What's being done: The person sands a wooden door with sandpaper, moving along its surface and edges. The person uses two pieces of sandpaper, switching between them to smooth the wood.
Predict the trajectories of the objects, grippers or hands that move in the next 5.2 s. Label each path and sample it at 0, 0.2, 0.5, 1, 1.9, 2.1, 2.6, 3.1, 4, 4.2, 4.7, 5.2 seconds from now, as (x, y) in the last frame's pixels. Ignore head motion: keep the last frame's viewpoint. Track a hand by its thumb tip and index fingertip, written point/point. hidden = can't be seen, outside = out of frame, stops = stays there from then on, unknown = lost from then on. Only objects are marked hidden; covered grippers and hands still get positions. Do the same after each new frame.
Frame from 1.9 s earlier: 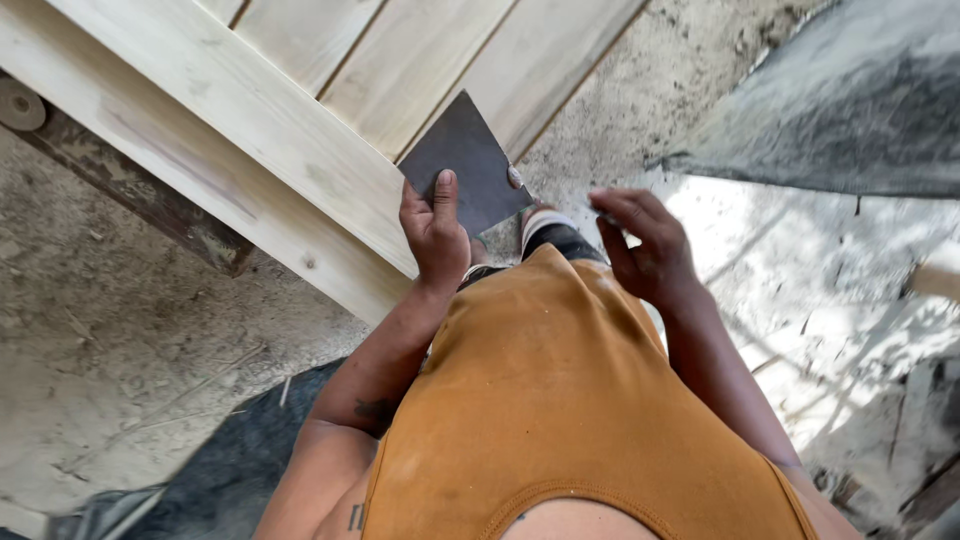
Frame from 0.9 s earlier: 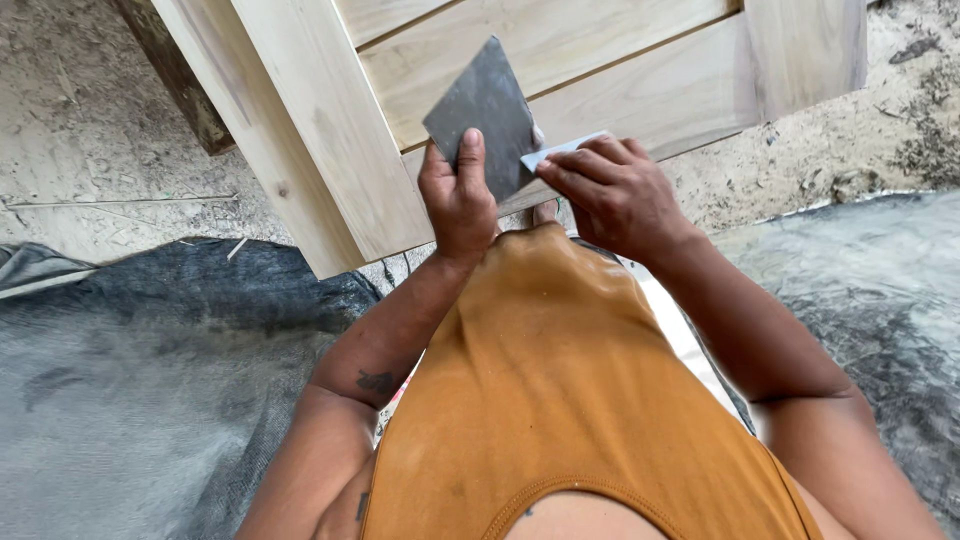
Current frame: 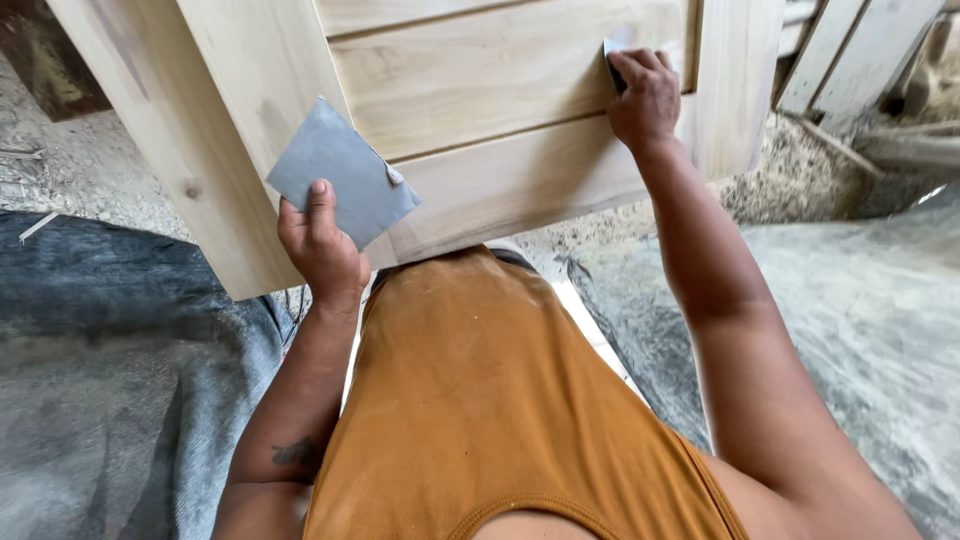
large square metal scraper: (343, 170) (339, 176) (335, 180) (302, 201) (314, 242) (315, 239) (316, 234) (328, 252) (500, 195) (514, 203) (642, 254) (624, 280)
small metal scraper: (615, 63) (626, 53) (598, 63) outside (498, 26) (501, 39) (495, 21) (528, 72) (601, 186) (638, 162) (631, 122) (682, 215)
left hand: (320, 184)/(324, 166) (316, 184)/(322, 169) (314, 189)/(318, 173) (275, 213)/(278, 194) (290, 258)/(285, 239) (291, 255)/(287, 233) (290, 249)/(292, 228) (316, 281)/(315, 262) (478, 235)/(429, 203) (499, 244)/(439, 213) (613, 260)/(589, 218) (599, 294)/(583, 256)
right hand: (632, 85)/(613, 60) (646, 60)/(630, 49) (609, 58)/(595, 55) outside (518, 32)/(494, 20) (516, 51)/(492, 33) (510, 32)/(491, 15) outside (601, 196)/(569, 196) (633, 185)/(626, 174) (655, 70)/(602, 96) (679, 166)/(613, 186)

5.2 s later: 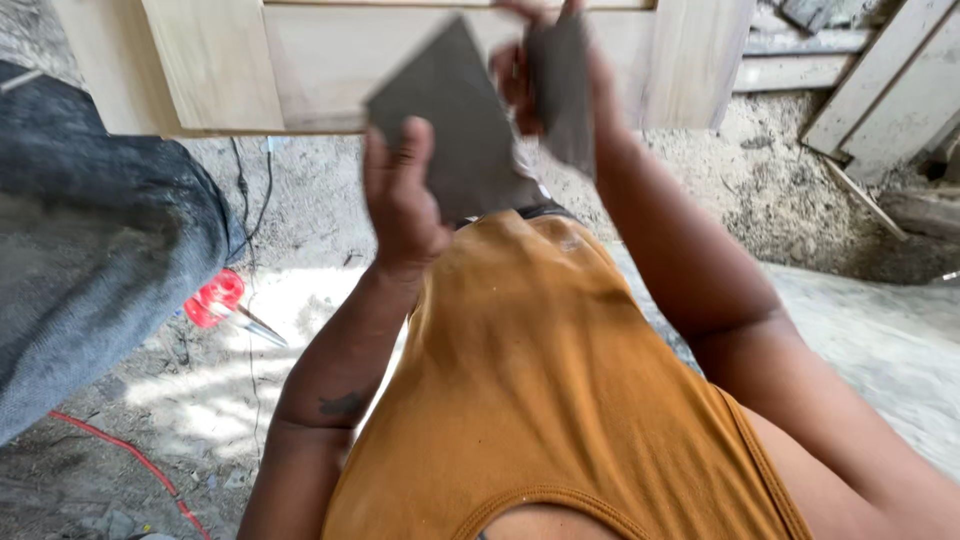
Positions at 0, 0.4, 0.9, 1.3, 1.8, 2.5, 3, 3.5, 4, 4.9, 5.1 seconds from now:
large square metal scraper: (453, 127) (431, 125) (573, 189) (672, 154) (811, 101) (819, 114) (711, 162) (707, 170) (680, 199) (686, 174) (692, 164)
small metal scraper: (562, 93) (530, 178) (770, 77) (879, 47) (920, 125) (811, 93) (700, 133) (693, 130) (692, 130) (692, 140) (692, 140)
left hand: (406, 124)/(410, 89) (390, 144)/(381, 102) (560, 208)/(545, 189) (657, 176)/(645, 150) (810, 115)/(794, 101) (818, 143)/(804, 120) (725, 186)/(694, 166) (721, 192)/(687, 172) (696, 214)/(658, 194) (699, 192)/(669, 175) (706, 184)/(676, 168)
right hand: (549, 7)/(490, 45) (504, 161)/(499, 127) (770, 81)/(764, 60) (882, 37)/(884, 21) (909, 129)/(915, 119) (805, 96)/(802, 90) (701, 125)/(691, 119) (699, 116)/(692, 110) (700, 113)/(689, 106) (698, 120)/(683, 116) (698, 123)/(688, 119)

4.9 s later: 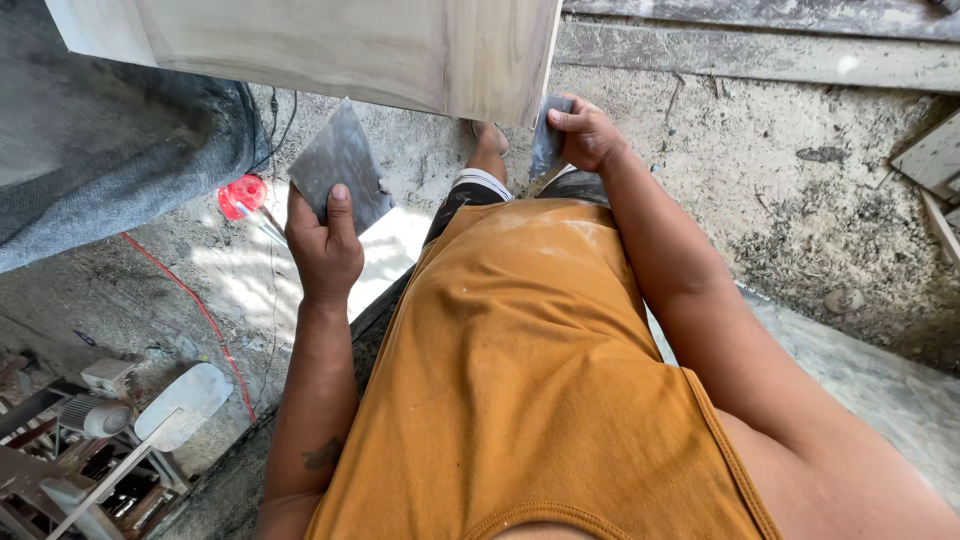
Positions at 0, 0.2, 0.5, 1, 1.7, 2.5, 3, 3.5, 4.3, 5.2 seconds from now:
large square metal scraper: (341, 166) (347, 157) (354, 150) (349, 157) (349, 152) (336, 133) (403, 103) (341, 24) (510, 142) (594, 130)
small metal scraper: (549, 135) (555, 135) (541, 138) (545, 130) (598, 94) (553, 96) (442, 36) (533, 5) (536, 31) (688, 16)
left hand: (338, 186)/(331, 164) (345, 180)/(340, 158) (352, 171)/(347, 150) (346, 178)/(341, 157) (347, 172)/(342, 146) (331, 147)/(336, 130) (366, 108)/(382, 76) (327, 65)/(329, 28) (482, 141)/(491, 119) (559, 95)/(579, 52)
right hand: (552, 113)/(544, 106) (557, 118)/(557, 111) (545, 117)/(541, 111) (547, 106)/(546, 100) (596, 78)/(608, 63) (531, 87)/(542, 66) outside (543, 60)/(523, 3) (556, 64)/(530, 38) outside

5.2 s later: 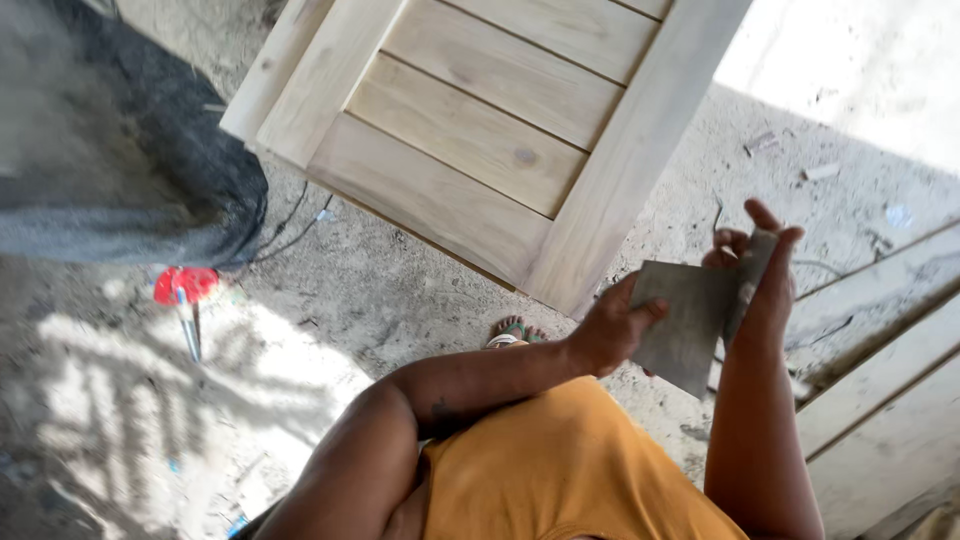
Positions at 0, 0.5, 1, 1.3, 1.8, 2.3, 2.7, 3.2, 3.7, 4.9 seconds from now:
large square metal scraper: (679, 322) (745, 257) (855, 146) outside outside outside outside outside outside outside
small metal scraper: (750, 282) (844, 285) (949, 185) (930, 245) outside outside outside outside outside outside
left hand: (665, 297)/(677, 280) (715, 245)/(724, 226) (837, 164)/(819, 152) outside/(957, 133) outside outside outside outside outside outside
right hand: (787, 229)/(763, 203) (841, 221)/(777, 212) (925, 205)/(928, 164) (939, 252)/(927, 234) outside outside outside outside outside outside

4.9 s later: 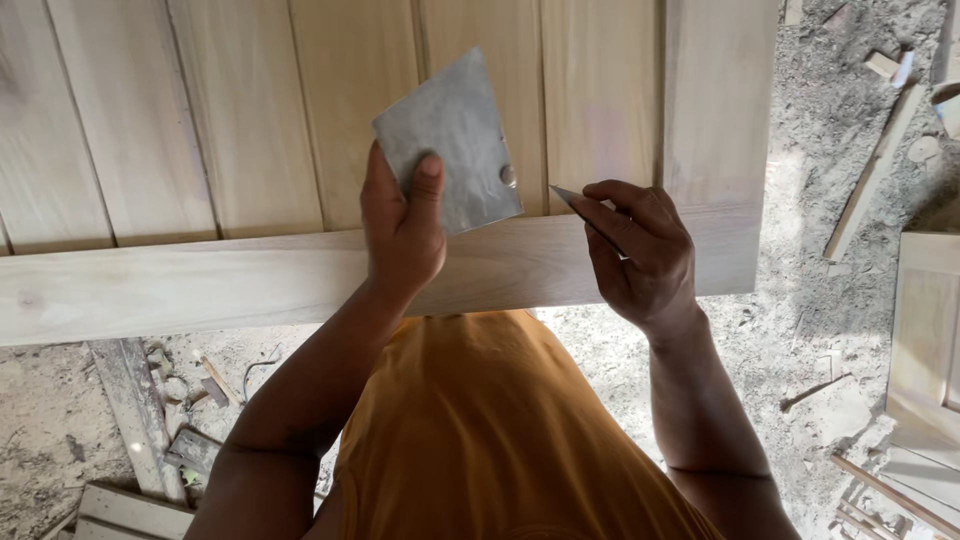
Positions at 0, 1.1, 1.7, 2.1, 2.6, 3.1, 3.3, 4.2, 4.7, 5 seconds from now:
large square metal scraper: (451, 145) (436, 114) (438, 112) (435, 110) (430, 110) (428, 102) (431, 101) (377, 66) (422, 105) (711, 319)
small metal scraper: (588, 219) outside outside outside outside outside outside outside (553, 180) (807, 279)
left hand: (426, 161)/(422, 132) (414, 120)/(428, 125) (423, 116)/(436, 123) (418, 114)/(434, 122) (414, 113)/(430, 121) (411, 101)/(430, 108) (414, 103)/(430, 109) (347, 88)/(358, 77) (388, 136)/(403, 123) (669, 284)/(689, 259)
right hand: (588, 216)/(581, 200) outside outside outside outside outside outside outside (579, 191)/(567, 167) (854, 235)/(760, 188)

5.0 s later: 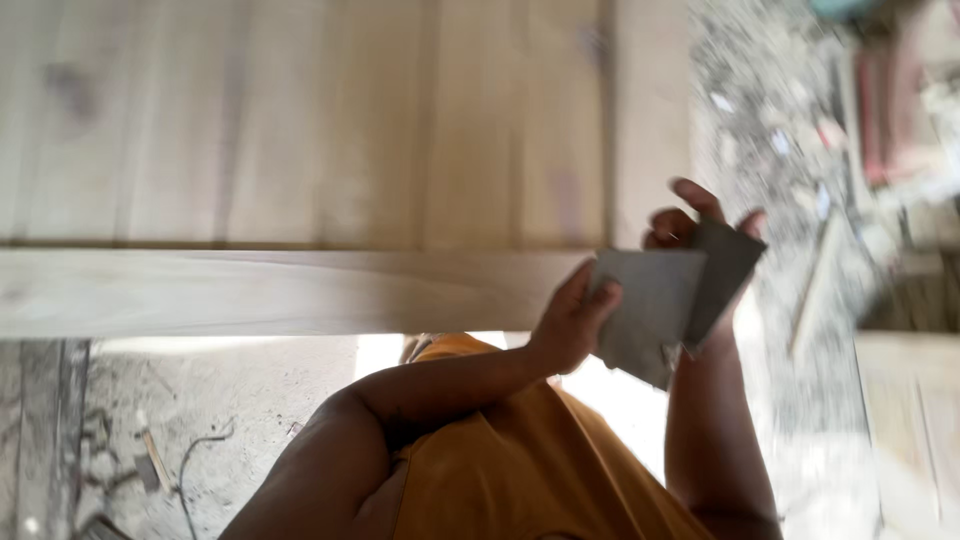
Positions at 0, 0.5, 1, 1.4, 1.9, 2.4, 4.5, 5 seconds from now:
large square metal scraper: (648, 312) outside outside outside (760, 418) outside (115, 328) outside
small metal scraper: (723, 279) (956, 494) outside outside (919, 363) (512, 415) hidden (62, 420)
left hand: (610, 279)/(627, 265) (951, 362)/(938, 363) outside outside (745, 428)/(719, 389) outside (98, 350)/(92, 341) outside
right hand: (748, 237)/(678, 210) (938, 513)/(957, 510) outside outside outside/(892, 253) (493, 407)/(480, 383) unknown

